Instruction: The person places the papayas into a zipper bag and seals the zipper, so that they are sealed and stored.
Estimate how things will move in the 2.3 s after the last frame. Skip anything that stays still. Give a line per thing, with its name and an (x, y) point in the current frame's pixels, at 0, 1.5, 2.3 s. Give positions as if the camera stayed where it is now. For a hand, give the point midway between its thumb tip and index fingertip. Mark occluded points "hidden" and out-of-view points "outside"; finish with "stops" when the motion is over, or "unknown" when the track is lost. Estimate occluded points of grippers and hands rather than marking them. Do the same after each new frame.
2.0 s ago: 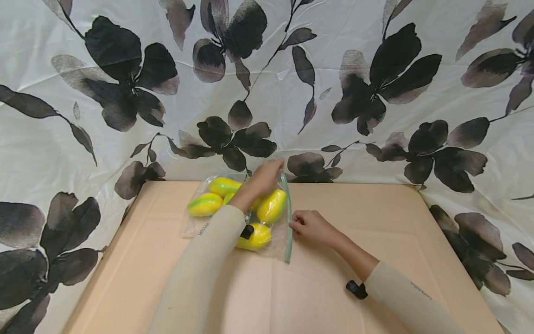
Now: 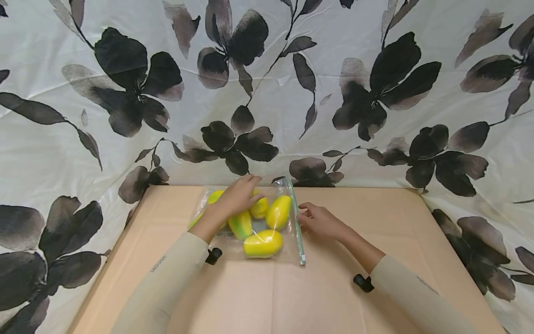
clear zipper bag of yellow papayas: (249, 223) (261, 224) (290, 223)
left hand: (261, 187) (217, 209) (247, 204)
right hand: (295, 213) (305, 213) (336, 213)

